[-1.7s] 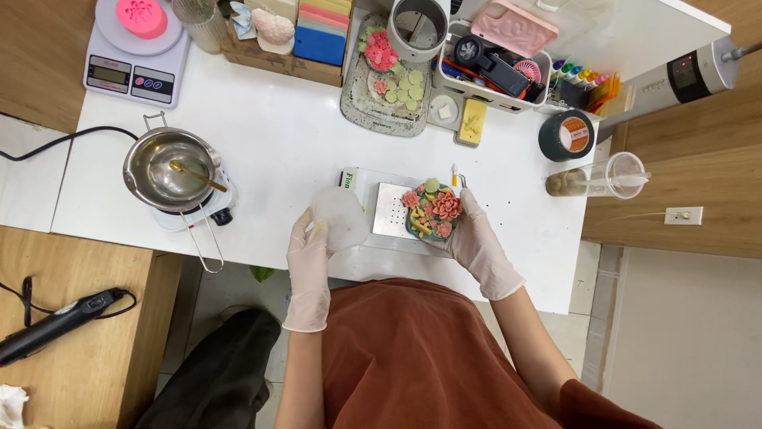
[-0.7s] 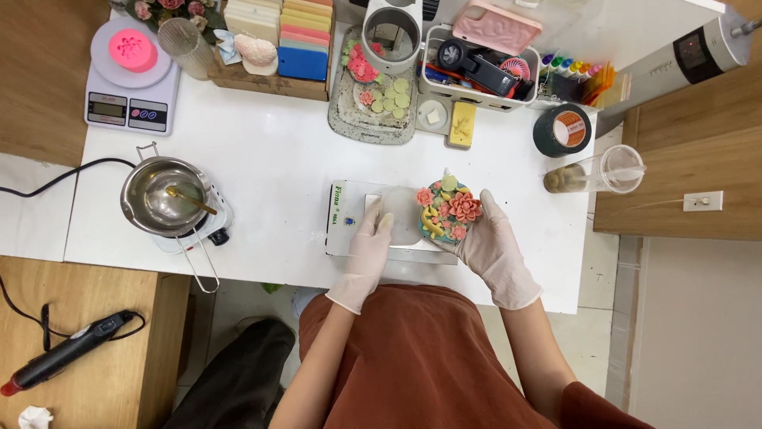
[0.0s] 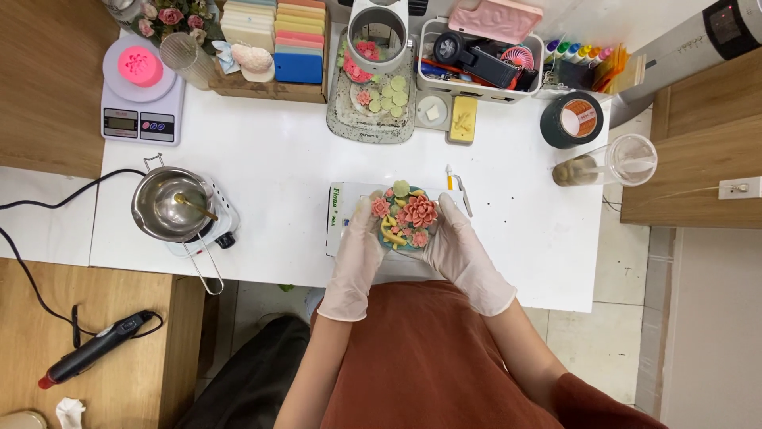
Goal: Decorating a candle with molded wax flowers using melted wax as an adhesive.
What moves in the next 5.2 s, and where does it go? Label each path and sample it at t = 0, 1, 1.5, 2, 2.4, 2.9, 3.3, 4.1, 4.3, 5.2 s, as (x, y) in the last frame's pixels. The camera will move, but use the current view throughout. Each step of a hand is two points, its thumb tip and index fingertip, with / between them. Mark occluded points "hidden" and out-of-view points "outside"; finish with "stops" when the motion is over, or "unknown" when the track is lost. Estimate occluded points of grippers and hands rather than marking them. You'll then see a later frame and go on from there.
left hand: (364, 201)/(384, 191) (366, 195)/(387, 190) (363, 199)/(391, 193) (395, 253)/(353, 203) (402, 249)/(362, 199) (401, 251)/(363, 199) (399, 250)/(362, 200) (398, 249)/(362, 197) (398, 249)/(362, 197) (397, 268)/(337, 238)
right hand: (448, 193)/(409, 198) (447, 188)/(421, 198) (449, 196)/(414, 199) (450, 193)/(420, 202) (435, 196)/(418, 199) (428, 206)/(427, 213) (438, 202)/(426, 196) (434, 212)/(420, 200) (437, 211)/(423, 195) (439, 217)/(430, 196)

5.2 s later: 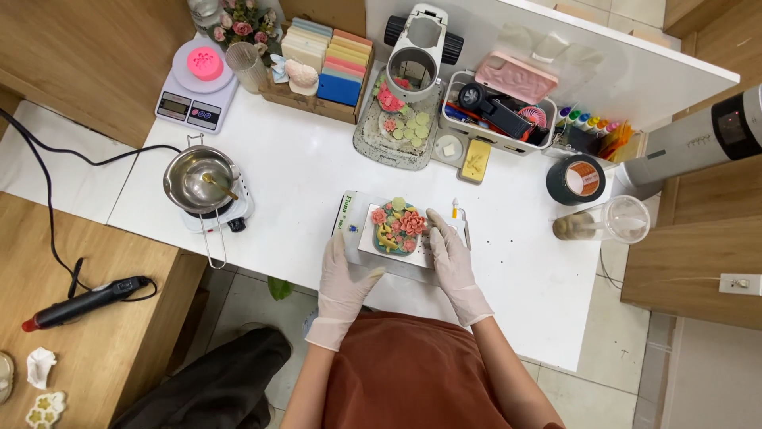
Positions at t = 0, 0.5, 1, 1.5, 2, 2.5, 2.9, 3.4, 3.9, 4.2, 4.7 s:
left hand: (385, 271)/(336, 232) (359, 291)/(325, 275) (362, 329)/(329, 318) (363, 324)/(329, 313) (361, 317)/(327, 307) (324, 254)/(285, 245) (301, 246)/(273, 241) (308, 236)/(278, 230) (308, 231)/(280, 224) stops
right hand: (433, 232)/(430, 213) (454, 250)/(445, 235) (459, 255)/(447, 245) (481, 264)/(469, 257) (475, 268)/(463, 263) (468, 266)/(457, 263) (471, 230)/(461, 229) (418, 126)/(431, 114) (403, 102)/(414, 86) (400, 100)/(407, 96) (402, 96)/(404, 95)

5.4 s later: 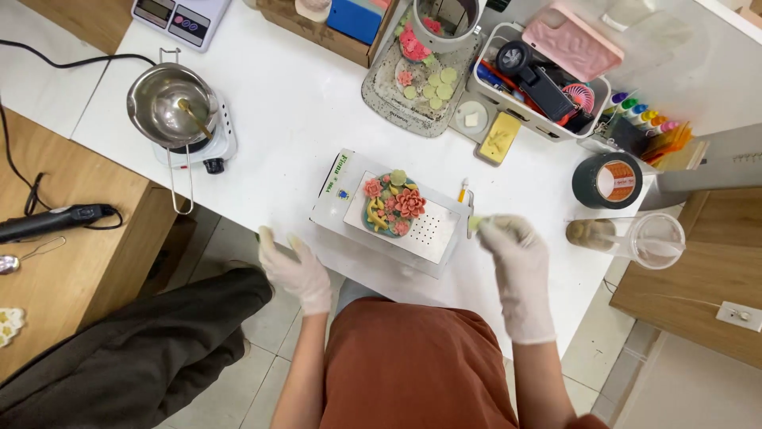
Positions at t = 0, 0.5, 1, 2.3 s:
small green wax leaf: (476, 223) (396, 310) (351, 243) (364, 248)
left hand: (289, 236)/(262, 229) (387, 310)/(391, 303) (346, 243)/(346, 236) (361, 248)/(353, 235)
right hand: (484, 228)/(487, 223) (404, 310)/(407, 302) (411, 305)/(409, 295) (433, 300)/(429, 292)

